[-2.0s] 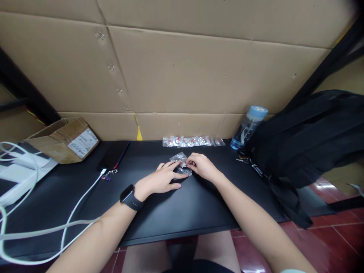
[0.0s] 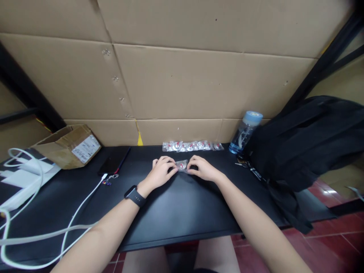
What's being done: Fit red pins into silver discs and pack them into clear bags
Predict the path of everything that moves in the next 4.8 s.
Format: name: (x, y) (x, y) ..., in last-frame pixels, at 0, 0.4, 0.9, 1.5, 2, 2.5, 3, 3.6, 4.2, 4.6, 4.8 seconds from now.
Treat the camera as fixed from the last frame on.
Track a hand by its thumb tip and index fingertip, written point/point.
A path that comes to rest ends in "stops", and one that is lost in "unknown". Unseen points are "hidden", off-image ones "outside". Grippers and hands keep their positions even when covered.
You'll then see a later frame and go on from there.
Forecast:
small clear plastic bag: (181, 165) (180, 165) (179, 163) (178, 162) (180, 163) (213, 143) (218, 145) stops
left hand: (178, 169)/(177, 170) (175, 166)/(173, 171) (173, 166)/(169, 171) (178, 169)/(176, 160) (174, 166)/(173, 157) (172, 163)/(172, 156) (171, 164)/(173, 162) (161, 163)/(162, 159) (159, 169)/(158, 160) (158, 176)/(157, 165) (158, 176)/(157, 166)
right hand: (188, 171)/(188, 170) (191, 164)/(191, 164) (187, 165)/(188, 158) (184, 165)/(182, 160) (185, 164)/(185, 155) (214, 147)/(215, 140) (217, 150)/(214, 147) (213, 156)/(212, 148) (204, 165)/(205, 157) (205, 166)/(206, 158) (206, 168)/(206, 160)

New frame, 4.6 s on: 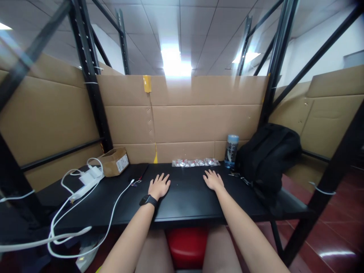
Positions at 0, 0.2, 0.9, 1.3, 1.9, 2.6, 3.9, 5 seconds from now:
small clear plastic bag: (177, 163) (177, 163) (177, 163) (177, 163) (169, 167) (182, 172) (187, 163) (161, 163)
right hand: (205, 175)/(206, 171) (205, 177)/(206, 172) (206, 174)/(206, 171) (204, 165)/(204, 163) (203, 162)/(201, 160) (184, 169)/(183, 168) (190, 164)/(191, 160) (194, 164)/(193, 161)

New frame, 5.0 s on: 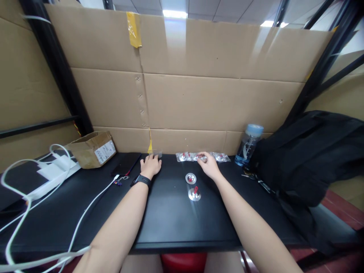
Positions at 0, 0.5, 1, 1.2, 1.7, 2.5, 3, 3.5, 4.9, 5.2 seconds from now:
small clear plastic bag: (183, 157) (183, 157) (183, 157) (183, 157) (183, 157) (177, 156) (188, 168) (193, 167) (188, 161) (190, 163)
left hand: (160, 160)/(158, 156) (160, 158)/(161, 161) (159, 159)/(163, 157) (162, 158)/(163, 160) (174, 161)/(174, 155) (177, 153)/(177, 161) (191, 167)/(189, 165) (190, 170)/(191, 167) (186, 166)/(189, 154) (185, 168)/(187, 149)
right hand: (198, 159)/(197, 156) (199, 159)/(197, 157) (197, 162)/(196, 160) (198, 162)/(196, 160) (197, 162)/(196, 161) (195, 163)/(194, 162) (192, 165)/(193, 166) (196, 155)/(198, 158) (193, 163)/(191, 157) (194, 165)/(193, 150)

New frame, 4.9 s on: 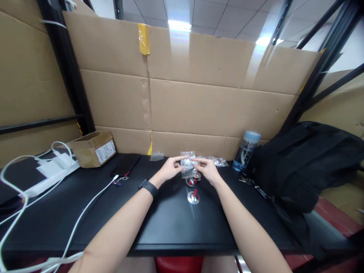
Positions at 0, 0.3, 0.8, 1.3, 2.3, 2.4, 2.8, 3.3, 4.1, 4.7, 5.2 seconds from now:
small clear plastic bag: (188, 164) (190, 166) (191, 168) (193, 161) (158, 153) stops
small clear plastic bag: hidden hidden hidden hidden (188, 160) (188, 160) (188, 160) (188, 160) (190, 168) (191, 165) (188, 162)
left hand: (186, 169)/(188, 158) (185, 171)/(187, 153) (184, 174)/(188, 153) (187, 172)/(194, 167) (163, 160)/(163, 161) (162, 161)/(163, 161) (162, 162)/(164, 159) (162, 162)/(162, 156) (189, 166)/(188, 161) (192, 172)/(192, 166) (186, 162)/(184, 161)
right hand: (193, 166)/(191, 160) (194, 168)/(193, 153) (194, 166)/(197, 158) (193, 164)/(197, 159) (197, 166)/(195, 163) (199, 166)/(196, 163) (202, 165)/(194, 160) (197, 166)/(193, 162) (193, 161)/(189, 161) (197, 156)/(195, 154) (193, 159)/(195, 159)

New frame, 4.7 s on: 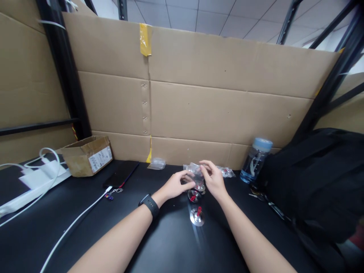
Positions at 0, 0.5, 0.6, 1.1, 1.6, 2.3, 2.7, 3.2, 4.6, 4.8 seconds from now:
small clear plastic bag: (195, 176) (191, 173) (190, 176) (194, 173) (161, 158) (157, 164) (158, 163) (157, 160) (158, 164) (158, 164)
small clear plastic bag: hidden hidden hidden hidden (190, 169) (190, 169) (190, 169) (190, 169) (198, 179) (197, 180)
left hand: (195, 185)/(195, 177) (189, 173)/(187, 171) (190, 176)/(190, 174) (190, 190)/(193, 175) (159, 165)/(162, 166) (160, 171)/(159, 167) (160, 171)/(160, 166) (160, 170)/(163, 167) (161, 172)/(162, 169) (176, 171)/(176, 173)
right hand: (201, 166)/(199, 164) (197, 170)/(199, 169) (195, 172)/(194, 173) (195, 174)/(196, 162) (197, 171)/(199, 162) (197, 178)/(194, 172) (197, 179)/(193, 174) (199, 177)/(196, 173) (199, 170)/(196, 173) (198, 172)/(195, 175)

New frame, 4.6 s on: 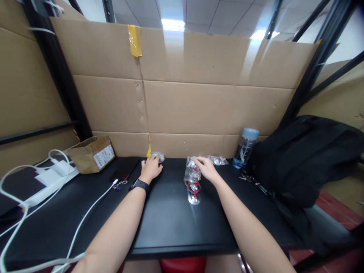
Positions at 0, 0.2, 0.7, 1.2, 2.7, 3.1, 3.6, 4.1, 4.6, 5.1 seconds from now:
small clear plastic bag: (193, 167) (192, 168) (191, 160) (189, 159) (158, 156) stops
small clear plastic bag: hidden hidden hidden hidden (199, 160) (199, 160) (197, 161) (198, 161) (194, 165) (192, 163)
left hand: (161, 164)/(161, 161) (174, 162)/(174, 164) (188, 162)/(187, 164) (185, 163)/(185, 161) (163, 163)/(163, 161) (166, 164)/(167, 162) (175, 167)/(177, 165) (176, 167)/(179, 164) (191, 171)/(191, 168) (188, 165)/(189, 169)
right hand: (194, 159)/(191, 163) (193, 161)/(190, 164) (194, 158)/(193, 154) (193, 162)/(194, 161) (203, 168)/(197, 161) (203, 166)/(199, 158) (205, 168)/(201, 162) (206, 159)/(205, 158) (196, 157)/(195, 157) (194, 159)/(194, 154)

